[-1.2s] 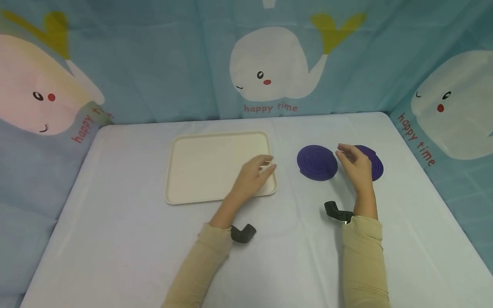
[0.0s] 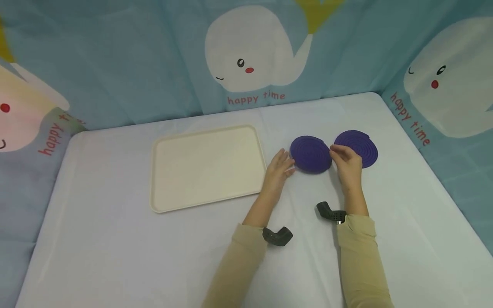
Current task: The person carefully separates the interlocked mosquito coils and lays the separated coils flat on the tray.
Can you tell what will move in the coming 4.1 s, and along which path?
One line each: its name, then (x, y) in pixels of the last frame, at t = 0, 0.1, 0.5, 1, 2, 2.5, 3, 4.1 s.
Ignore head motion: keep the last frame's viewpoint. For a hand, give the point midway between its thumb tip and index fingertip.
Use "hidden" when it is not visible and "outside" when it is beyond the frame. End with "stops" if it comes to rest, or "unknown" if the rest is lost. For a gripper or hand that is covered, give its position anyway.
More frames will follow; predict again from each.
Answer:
purple interlocked mosquito coil pair: (310, 155) (311, 156) (313, 162) (309, 159) (248, 134) (226, 137) (229, 147) (234, 151)
left hand: (284, 155) (286, 157) (296, 164) (291, 163) (231, 136) (209, 140) (214, 144) (219, 147)
right hand: (328, 148) (328, 148) (322, 153) (319, 150) (252, 127) (228, 131) (231, 143) (236, 152)

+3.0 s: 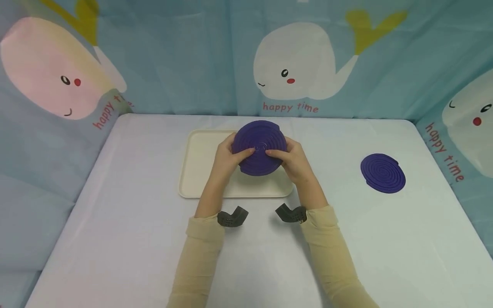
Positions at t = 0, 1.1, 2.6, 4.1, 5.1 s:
purple interlocked mosquito coil pair: (260, 148) (265, 152) stops
right hand: (263, 144) (268, 153) (270, 149) stops

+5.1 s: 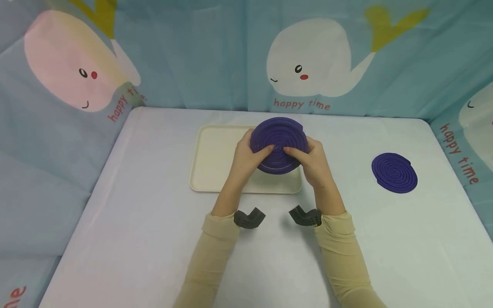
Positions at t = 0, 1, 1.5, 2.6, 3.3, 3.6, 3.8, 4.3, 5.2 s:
purple interlocked mosquito coil pair: (279, 145) (274, 146) (278, 140) (278, 141) (277, 142) (279, 142) (280, 143) (287, 136) (284, 136)
right hand: (280, 144) (277, 146) (283, 138) (282, 141) (282, 144) (282, 144) (282, 143) (292, 133) (289, 134)

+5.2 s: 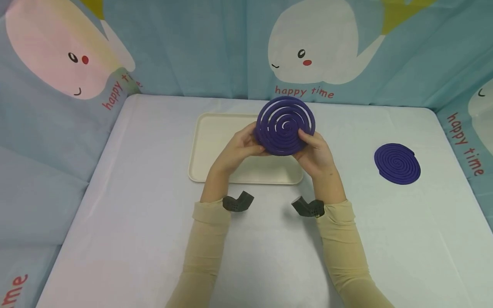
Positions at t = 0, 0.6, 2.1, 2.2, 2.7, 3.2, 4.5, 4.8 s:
purple interlocked mosquito coil pair: (285, 126) (284, 126) (282, 126) (281, 126) (278, 128) (281, 127) (281, 131) (281, 135)
left hand: (263, 135) (261, 135) (257, 130) (256, 131) (251, 129) (254, 127) (264, 127) (266, 127)
right hand: (291, 124) (291, 125) (292, 123) (293, 123) (300, 123) (303, 123) (289, 130) (284, 134)

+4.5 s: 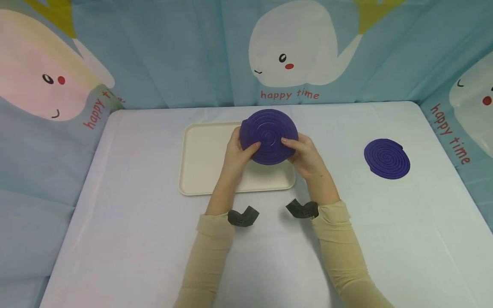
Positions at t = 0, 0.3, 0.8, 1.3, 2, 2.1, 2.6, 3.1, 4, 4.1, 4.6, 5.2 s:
left hand: (252, 134) (254, 135) (254, 135) (254, 136) (251, 143) (251, 143) (251, 144) (252, 145) (242, 140) (244, 140) (249, 142) (250, 142)

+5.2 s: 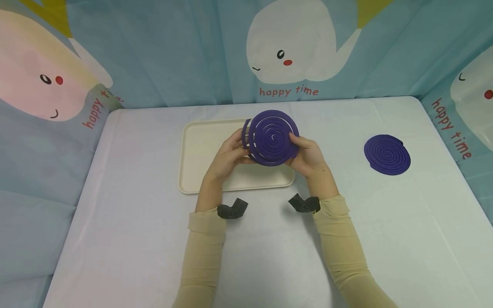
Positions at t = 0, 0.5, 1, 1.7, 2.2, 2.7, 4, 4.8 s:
purple interlocked mosquito coil pair: (272, 138) (273, 136) (274, 136) (273, 134) (273, 135) (274, 136) (271, 150) (269, 148)
right hand: (279, 132) (281, 130) (281, 129) (280, 131) (280, 131) (281, 131) (287, 137) (284, 141)

